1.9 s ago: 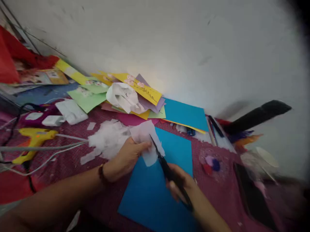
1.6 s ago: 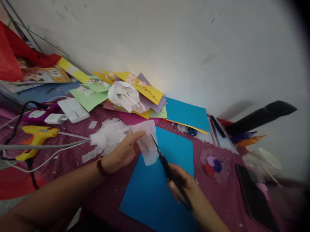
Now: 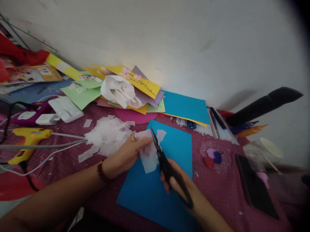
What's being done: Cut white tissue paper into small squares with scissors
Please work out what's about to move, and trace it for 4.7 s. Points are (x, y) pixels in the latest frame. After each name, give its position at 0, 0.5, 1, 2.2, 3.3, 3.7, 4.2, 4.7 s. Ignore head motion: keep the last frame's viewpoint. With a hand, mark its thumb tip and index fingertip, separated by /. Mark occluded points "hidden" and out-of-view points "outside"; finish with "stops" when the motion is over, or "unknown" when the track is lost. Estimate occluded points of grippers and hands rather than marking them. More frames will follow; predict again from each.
black scissors: (167, 168) (179, 156) (169, 173) (162, 176) (165, 172) (167, 172) (165, 171) (166, 173)
white tissue paper piece: (149, 150) (152, 158) (125, 125) (136, 129) (144, 131) (150, 135) (148, 133) (144, 139)
left hand: (155, 139)/(154, 143) (158, 154)/(159, 148) (129, 114)/(127, 117) (135, 121)/(133, 121) (150, 140)/(148, 129) (155, 147)/(153, 135) (155, 145)/(154, 134) (147, 137)/(143, 143)
right hand: (168, 176)/(158, 164) (184, 162)/(173, 158) (172, 188)/(163, 168) (162, 193)/(155, 169) (167, 188)/(160, 168) (168, 181)/(159, 167) (163, 177)/(158, 168) (169, 191)/(158, 170)

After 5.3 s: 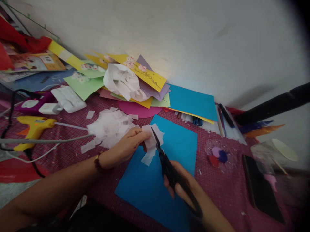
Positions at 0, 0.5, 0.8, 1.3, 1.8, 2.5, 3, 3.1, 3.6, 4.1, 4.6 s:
black scissors: (170, 170) (169, 170) (169, 170) (169, 168) (178, 161) (179, 161) (177, 166) (174, 169) (148, 161) (129, 153) (131, 149)
white tissue paper piece: (151, 137) (152, 136) (152, 137) (152, 136) (155, 139) (158, 138) (152, 130) (149, 128) (120, 129) (100, 125) (92, 125)
left hand: (151, 133)/(149, 147) (150, 137)/(151, 149) (151, 138)/(150, 149) (157, 142)/(157, 140) (156, 143)/(152, 141) (158, 141)/(154, 143) (155, 132)/(151, 134) (153, 129)/(149, 132) (124, 132)/(117, 136) (106, 127)/(99, 133) (96, 130)/(91, 133)
right hand: (175, 187)/(161, 166) (172, 183)/(162, 173) (171, 180)/(161, 172) (172, 180)/(161, 170) (185, 169)/(169, 162) (185, 170)/(171, 162) (183, 179)/(168, 163) (179, 182)/(166, 163) (142, 178)/(140, 157) (120, 168)/(123, 150) (124, 162)/(129, 146)

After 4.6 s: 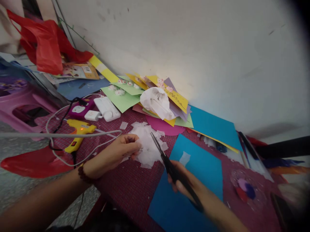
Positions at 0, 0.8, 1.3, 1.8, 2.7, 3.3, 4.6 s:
black scissors: (172, 170) (166, 169) (170, 173) (163, 167) (199, 191) (194, 193) (165, 168)
white tissue paper piece: (140, 141) (143, 140) (136, 136) (139, 139) hidden hidden hidden
white tissue strip: hidden hidden hidden hidden (160, 159) (155, 128) (140, 133)
left hand: (145, 146)/(137, 148) (146, 147)/(141, 149) (139, 139)/(134, 139) (143, 143)/(138, 143) (163, 156)/(166, 152) (163, 134)/(160, 135) (148, 138)/(142, 141)
right hand: (172, 184)/(165, 165) (166, 179)/(159, 170) (172, 186)/(161, 166) (163, 176)/(156, 168) (215, 203)/(190, 191) (207, 210)/(181, 183) (168, 178)/(158, 167)

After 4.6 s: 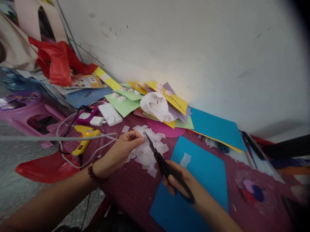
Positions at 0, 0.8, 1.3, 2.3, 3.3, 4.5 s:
black scissors: (164, 167) (173, 175) (168, 169) (166, 170) (179, 172) (238, 208)
white tissue strip: (185, 162) (185, 162) (185, 162) (185, 162) (185, 162) (199, 165)
white tissue strip: (141, 135) (139, 138) (144, 143) (144, 143) hidden hidden
left hand: (147, 139)/(141, 142) (142, 140)/(137, 145) (150, 145)/(143, 152) (147, 144)/(141, 150) (155, 144)/(154, 121) (200, 167)/(190, 161)
right hand: (166, 176)/(158, 167) (176, 190)/(163, 170) (169, 180)/(159, 167) (170, 182)/(158, 168) (193, 184)/(171, 177) outside/(219, 196)

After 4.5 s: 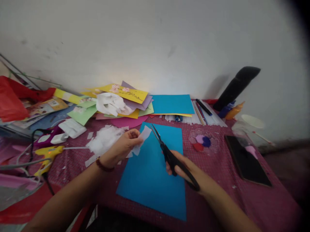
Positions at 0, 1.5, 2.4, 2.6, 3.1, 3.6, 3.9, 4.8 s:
black scissors: (170, 157) (125, 156) (125, 158) (126, 157) (127, 155) (127, 160) stops
white tissue strip: (141, 139) (95, 142) (102, 142) (102, 142) (96, 147) (97, 144) (100, 144) (94, 144)
left hand: (146, 140)/(140, 138) (95, 143)/(93, 147) (104, 143)/(107, 138) (104, 143)/(107, 138) (98, 147)/(98, 148) (101, 145)/(98, 149) (104, 145)/(101, 149) (97, 144)/(94, 150)
right hand: (172, 169)/(163, 155) (116, 166)/(122, 154) (117, 167)/(122, 158) (119, 165)/(123, 157) (119, 162)/(125, 155) (120, 173)/(123, 162) (120, 169)/(124, 160) (119, 171)/(124, 161)

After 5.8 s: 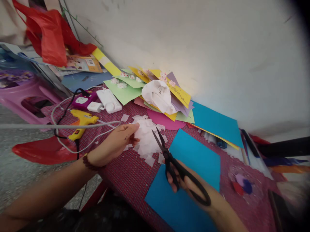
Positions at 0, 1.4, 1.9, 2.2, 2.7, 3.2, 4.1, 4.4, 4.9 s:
black scissors: (173, 165) (197, 166) (199, 163) (198, 163) (199, 163) (200, 168) stops
small white tissue rectangle: hidden (123, 149) (123, 149) (123, 149) (123, 149) (123, 149) (123, 149) (122, 148) (118, 142)
left hand: (141, 125)/(135, 135) (201, 166)/(197, 179) (207, 207)/(201, 200) (183, 189)/(185, 165) (159, 204)/(170, 192) (139, 204)/(149, 187) (128, 174)/(131, 167) (120, 147)/(118, 145) (119, 143)/(115, 147)
right hand: (183, 177)/(165, 164) (203, 182)/(204, 166) (208, 178)/(208, 165) (205, 178)/(205, 165) (204, 178)/(205, 166) (198, 201)/(191, 190) (187, 210)/(178, 201) (182, 198)/(175, 193) (161, 157)/(159, 156)

